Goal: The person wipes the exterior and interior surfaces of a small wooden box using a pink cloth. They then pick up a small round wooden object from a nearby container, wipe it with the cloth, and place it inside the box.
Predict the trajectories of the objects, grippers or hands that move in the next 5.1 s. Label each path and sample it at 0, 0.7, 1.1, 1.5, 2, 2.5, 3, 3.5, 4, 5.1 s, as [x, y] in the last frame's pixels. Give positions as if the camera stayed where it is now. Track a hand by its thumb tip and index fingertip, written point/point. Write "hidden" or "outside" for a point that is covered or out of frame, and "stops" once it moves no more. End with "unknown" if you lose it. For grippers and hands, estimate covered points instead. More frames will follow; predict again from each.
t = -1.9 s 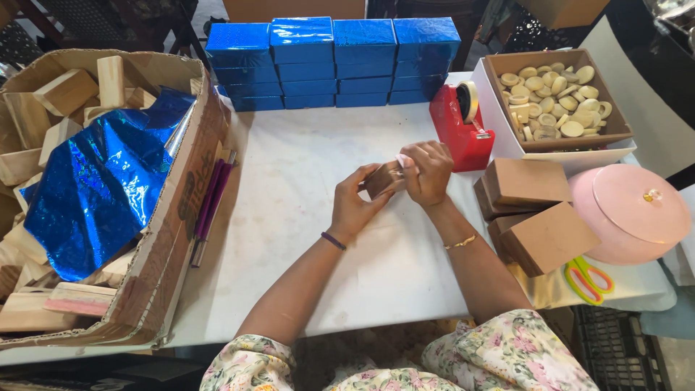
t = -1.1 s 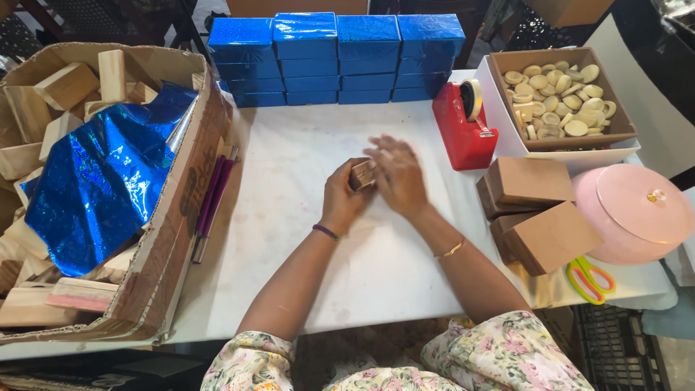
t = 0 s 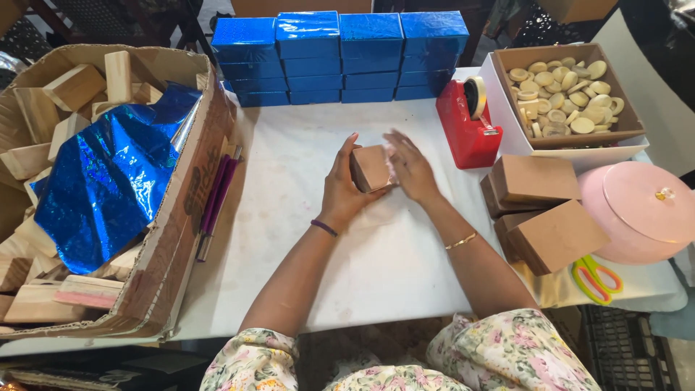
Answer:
small hinged wooden box: [371, 168] [391, 166] [374, 172] [377, 170] [373, 169] [372, 174] [377, 173] [376, 171] [372, 171] [371, 161]
pink cloth: [390, 163] [369, 149] [386, 165] [391, 158] [394, 158] [388, 163] [394, 161] [402, 162] [401, 167] [406, 157]
left hand: [388, 193]/[354, 133] [378, 192]/[355, 136] [388, 196]/[365, 143] [388, 196]/[358, 135] [382, 197]/[352, 132] [383, 200]/[363, 138] [386, 198]/[364, 139] [383, 197]/[359, 138] [373, 188]/[343, 133] [382, 189]/[347, 141]
right hand: [385, 153]/[381, 138] [367, 170]/[360, 152] [387, 155]/[381, 134] [393, 150]/[380, 134] [389, 156]/[382, 138] [388, 153]/[381, 134] [390, 155]/[382, 134] [399, 156]/[386, 144] [392, 198]/[381, 159] [389, 191]/[394, 135]

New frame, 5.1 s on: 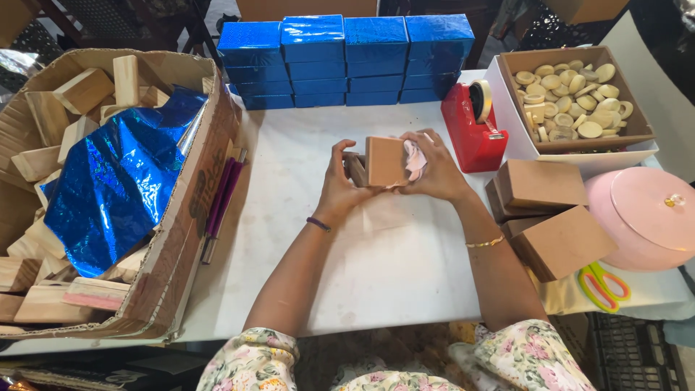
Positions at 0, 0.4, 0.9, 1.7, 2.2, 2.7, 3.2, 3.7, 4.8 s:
small hinged wooden box: [379, 164] [372, 150] [384, 172] [374, 167] [371, 173] [397, 188] [379, 175] [386, 180] [387, 188]
pink cloth: [414, 160] [409, 147] [480, 136] [370, 149] [373, 144] [398, 158] [407, 170] [418, 158] [406, 188]
left hand: [389, 192]/[355, 144] [378, 175]/[351, 155] [388, 180]/[380, 169] [359, 166]/[370, 163] [359, 166]/[367, 165] [406, 200]/[400, 178] [395, 196]/[397, 174] [402, 207]/[400, 198] [408, 226]/[412, 190]
right hand: [396, 194]/[401, 138] [405, 165]/[401, 146] [513, 122]/[495, 121] [379, 171]/[367, 149] [380, 164]/[371, 143] [401, 153]/[396, 152] [409, 154]/[410, 158] [417, 154]/[416, 158] [398, 183]/[405, 182]

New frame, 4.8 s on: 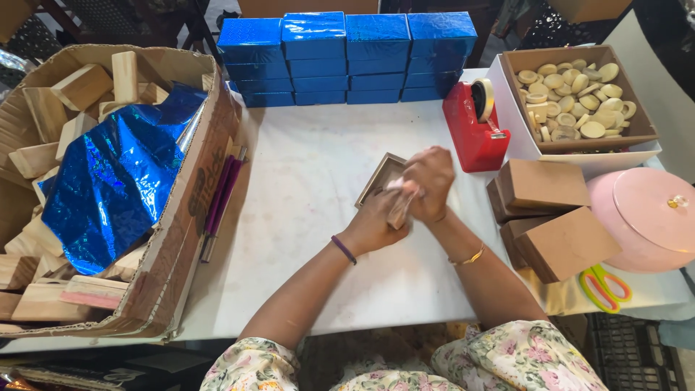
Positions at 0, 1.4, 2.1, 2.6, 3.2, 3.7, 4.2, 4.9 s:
small hinged wooden box: [388, 187] [384, 186] [340, 149] [338, 152] [333, 153] [376, 169] [352, 160] [384, 166]
pink cloth: [407, 188] [398, 186] [358, 177] [366, 180] [362, 178] [393, 149] [391, 181] [434, 165]
left hand: [409, 226]/[413, 190] [404, 221]/[406, 200] [350, 172]/[360, 173] [350, 173]/[357, 166] [350, 170]/[358, 160] [391, 191]/[395, 192] [355, 169]/[378, 162] [357, 156]/[363, 150]
right hand: [399, 183]/[406, 182] [403, 184]/[406, 179] [367, 183]/[365, 150] [373, 180]/[369, 162] [369, 189]/[361, 166] [399, 164]/[391, 143] [375, 190]/[370, 149] [425, 137]/[434, 147]

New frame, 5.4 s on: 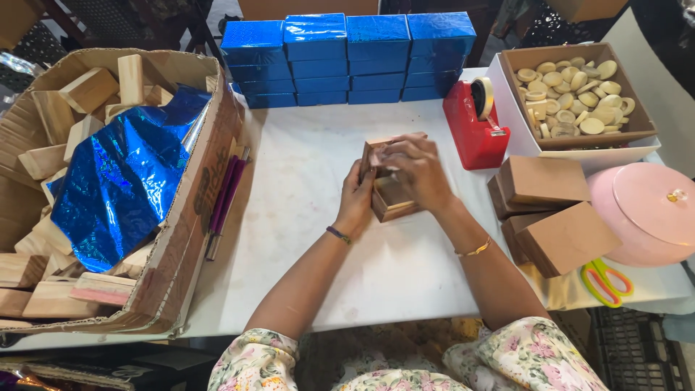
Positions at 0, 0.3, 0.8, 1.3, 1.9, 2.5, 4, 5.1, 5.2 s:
pink cloth: [386, 156] [386, 159] [393, 157] [395, 162] [383, 170] [378, 173] [383, 175] [378, 180] [375, 189]
left hand: [375, 168]/[380, 163] [371, 163]/[375, 157] [367, 162]/[373, 162] [355, 159]/[364, 162] [356, 162]/[365, 166] [354, 161]/[366, 170] [355, 164]/[362, 173] [351, 167]/[371, 167] [357, 169]/[373, 175]
right hand: [399, 167]/[388, 158] [386, 166]/[389, 150] [394, 161]/[398, 147] [395, 169]/[395, 152] [382, 169]/[390, 159] [377, 179]/[382, 166] [383, 178]/[384, 164] [380, 174]/[386, 163] [375, 180]/[380, 173]

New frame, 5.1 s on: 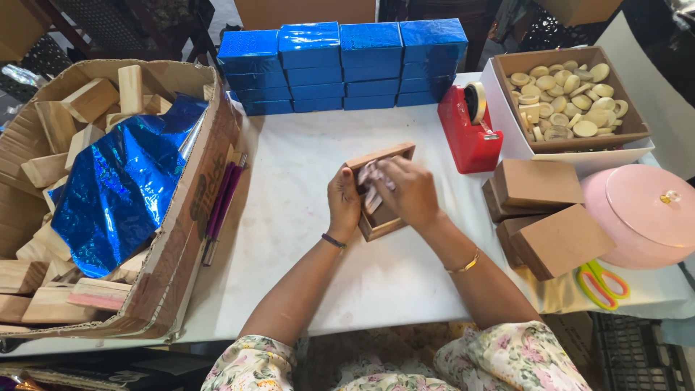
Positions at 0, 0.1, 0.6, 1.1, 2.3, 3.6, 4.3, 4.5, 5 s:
small hinged wooden box: [379, 193] [383, 197] [376, 192] [378, 190] [368, 191] [359, 171] [365, 171] [358, 170] [368, 171]
pink cloth: [374, 182] [371, 192] [370, 182] [386, 172] [377, 175] [357, 184] [368, 181] [361, 184] [369, 190]
left hand: [347, 170]/[367, 170] [353, 172]/[369, 177] [344, 170]/[360, 177] [343, 169]/[361, 170] [338, 163]/[357, 167] [337, 162]/[331, 148] [353, 166]/[347, 164] [346, 163]/[340, 164] [357, 167]/[350, 158]
right hand: [376, 176]/[381, 165] [370, 182]/[375, 176] [373, 179]/[376, 166] [389, 169]/[395, 157] [379, 186]/[371, 176] [366, 200]/[362, 191] [381, 184]/[373, 171] [371, 189]/[363, 176] [366, 201]/[361, 197]

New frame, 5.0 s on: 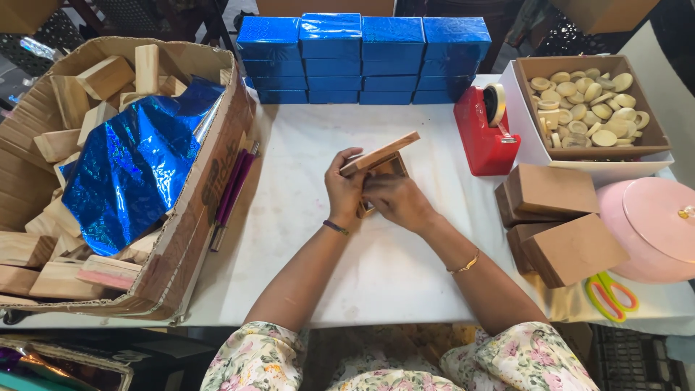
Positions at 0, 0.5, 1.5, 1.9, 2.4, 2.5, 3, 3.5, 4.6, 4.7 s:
pink cloth: [379, 185] [386, 192] [378, 190] [375, 189] [365, 175] [364, 176] hidden hidden [370, 180] [370, 179]
left hand: [368, 162]/[362, 152] [360, 164]/[354, 141] [371, 172]/[370, 149] [357, 167]/[358, 148] [355, 160]/[356, 151] [357, 162]/[359, 153] [362, 165]/[363, 155] [361, 167]/[363, 155] [352, 162]/[355, 155] [353, 162]/[355, 156]
right hand: [375, 195]/[370, 191] [370, 189]/[370, 178] [383, 180]/[385, 169] [369, 190]/[368, 179] [370, 187]/[362, 180] [370, 193]/[359, 187] [375, 196]/[366, 193] [380, 182]/[383, 175] [385, 196]/[368, 194] [381, 195]/[364, 193]

